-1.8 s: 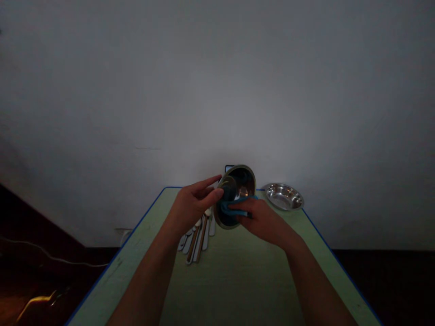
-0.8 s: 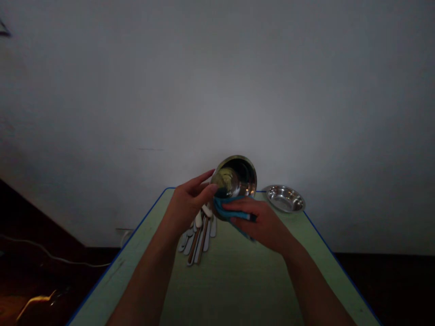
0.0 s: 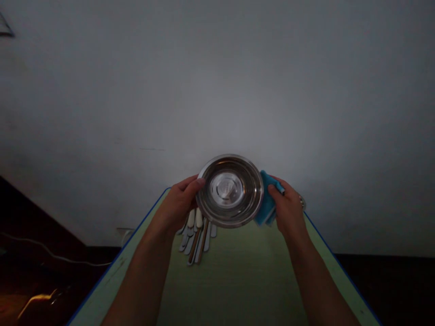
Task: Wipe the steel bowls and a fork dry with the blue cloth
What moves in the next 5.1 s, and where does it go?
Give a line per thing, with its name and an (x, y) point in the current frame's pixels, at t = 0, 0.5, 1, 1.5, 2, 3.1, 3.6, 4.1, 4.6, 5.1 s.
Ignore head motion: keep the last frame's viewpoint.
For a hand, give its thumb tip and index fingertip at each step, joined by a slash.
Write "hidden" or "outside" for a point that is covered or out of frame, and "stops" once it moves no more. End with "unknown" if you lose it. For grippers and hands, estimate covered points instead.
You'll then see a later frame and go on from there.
deep steel bowl: (230, 190) (233, 195) (236, 197) (227, 194) (226, 196) (227, 198) (222, 198) (224, 194) (224, 190) (227, 190)
blue cloth: (268, 199) (270, 211) (271, 211) (265, 210) (264, 211) (255, 197) (258, 201) (245, 195) (243, 194) (247, 193)
left hand: (208, 180)/(213, 180) (212, 182)/(218, 188) (231, 203)/(232, 189) (239, 238)/(241, 226) (234, 222)/(237, 222) (221, 196)/(222, 197) (214, 191)/(213, 195) (218, 187)/(217, 190) (219, 186)/(221, 186) (221, 193)/(226, 191)
right hand: (269, 184)/(267, 176) (261, 187)/(261, 183) (260, 186)/(259, 186) (254, 182)/(254, 188) (251, 184)/(254, 189) (254, 192)/(251, 182) (256, 190)/(251, 181) (256, 204)/(238, 187) (255, 204)/(234, 185) (256, 203)/(238, 183)

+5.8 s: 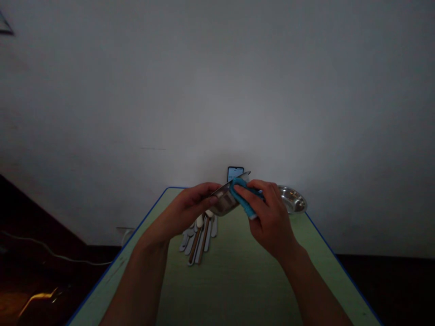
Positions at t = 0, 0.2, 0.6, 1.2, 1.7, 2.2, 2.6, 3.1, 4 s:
deep steel bowl: (227, 195) (228, 195) (228, 196) (227, 198) (227, 200) (225, 202) (223, 204) (222, 203) (219, 201)
blue cloth: (245, 197) (245, 196) (247, 195) (249, 195) (250, 194) (252, 194) stops
left hand: (220, 200)/(228, 194) (219, 200)/(227, 195) (214, 202)/(223, 192) (211, 201)/(219, 191) (208, 202)/(216, 195) (207, 202)/(214, 195) (204, 201)/(212, 194) (202, 200)/(209, 194) (197, 197)/(204, 188)
right hand: (254, 207)/(236, 186) (256, 207)/(237, 186) (257, 204)/(240, 185) (256, 202)/(241, 185) (258, 201)/(243, 185) (259, 200)/(244, 183) (260, 200)/(246, 183) stops

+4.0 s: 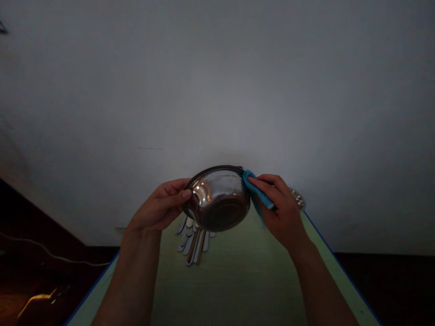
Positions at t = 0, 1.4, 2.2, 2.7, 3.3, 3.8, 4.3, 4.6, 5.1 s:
deep steel bowl: (217, 198) (216, 190) (216, 187) (213, 183) (212, 182) (212, 180) (211, 180) stops
blue cloth: (256, 191) (258, 198) (258, 206) (256, 209) (257, 210) (255, 208) (251, 205) (250, 202) (246, 205)
left hand: (193, 195)/(201, 185) (192, 189)/(200, 180) (194, 186)/(198, 180) (191, 180)/(193, 178) (188, 178)/(190, 177) (185, 178)/(190, 171) (182, 175)/(190, 165) (180, 175)/(191, 164) (178, 172)/(191, 161)
right hand: (261, 197)/(249, 178) (259, 194)/(251, 179) (256, 194)/(248, 182) (253, 197)/(246, 186) (253, 198)/(244, 187) (253, 201)/(242, 189) (251, 205)/(241, 192) (254, 207)/(240, 194) (257, 212)/(235, 198)

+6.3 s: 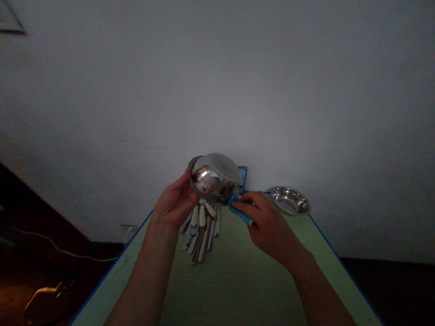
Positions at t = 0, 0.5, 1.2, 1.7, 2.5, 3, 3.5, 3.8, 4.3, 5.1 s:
deep steel bowl: (214, 179) (217, 179) (219, 177) (220, 178) (224, 178) (225, 177) (226, 178) (226, 178) (229, 179) (232, 181)
blue cloth: (239, 210) (234, 211) (232, 211) (231, 211) (235, 200) (234, 199) (235, 197) (236, 196) (238, 195) (240, 195)
left hand: (189, 172)/(200, 161) (196, 170)/(206, 158) (202, 169)/(210, 157) (205, 170)/(212, 157) (213, 171)/(220, 161) (215, 172)/(221, 163) (220, 176)/(219, 170) (223, 178)/(222, 172) (226, 186)/(225, 176) (228, 196)/(224, 184)
right hand: (256, 220)/(231, 204) (252, 222)/(225, 204) (251, 222)/(222, 204) (250, 221)/(222, 203) (241, 207)/(225, 197) (240, 206)/(223, 197) (246, 205)/(222, 193) (248, 205)/(223, 193) (251, 203)/(224, 191) (254, 203)/(227, 190)

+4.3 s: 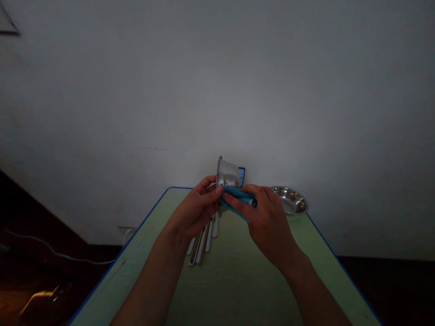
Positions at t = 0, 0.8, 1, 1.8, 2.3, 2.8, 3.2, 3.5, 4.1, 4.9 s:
deep steel bowl: (228, 182) (232, 184) (231, 184) (230, 186) (230, 188) (229, 192) (229, 194) (228, 195) (228, 198) (228, 199)
blue cloth: (237, 197) (239, 197) (239, 197) (242, 196) (243, 196) (245, 195) (246, 195) (248, 195) (251, 195) (254, 195)
left hand: (226, 189)/(224, 179) (228, 198)/(224, 187) (228, 200)/(224, 188) (226, 206)/(224, 195) (223, 209)/(224, 199) (221, 213)/(222, 203) (219, 215)/(221, 205) (218, 217)/(220, 205) (216, 219)/(219, 207) (215, 220)/(218, 211)
right hand: (250, 205)/(224, 194) (253, 205)/(227, 193) (254, 205)/(228, 192) (260, 208)/(232, 191) (260, 208)/(234, 189) (261, 207)/(238, 187) (258, 205)/(238, 188) (260, 204)/(240, 187) (261, 202)/(243, 184) (261, 200)/(247, 181)

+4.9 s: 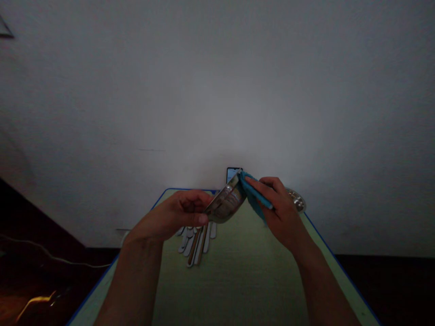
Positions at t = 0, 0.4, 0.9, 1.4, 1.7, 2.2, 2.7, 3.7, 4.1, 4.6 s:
blue cloth: (255, 194) (256, 195) (259, 196) (260, 197) (261, 200) (262, 201) (261, 202) (260, 203) stops
left hand: (210, 222)/(214, 212) (209, 222)/(213, 212) (207, 225)/(214, 212) (206, 226)/(214, 211) (206, 226)/(214, 212) (205, 225)/(212, 213) (202, 224)/(210, 211) (195, 221)/(207, 205) (196, 218)/(205, 203) (196, 211)/(206, 196)

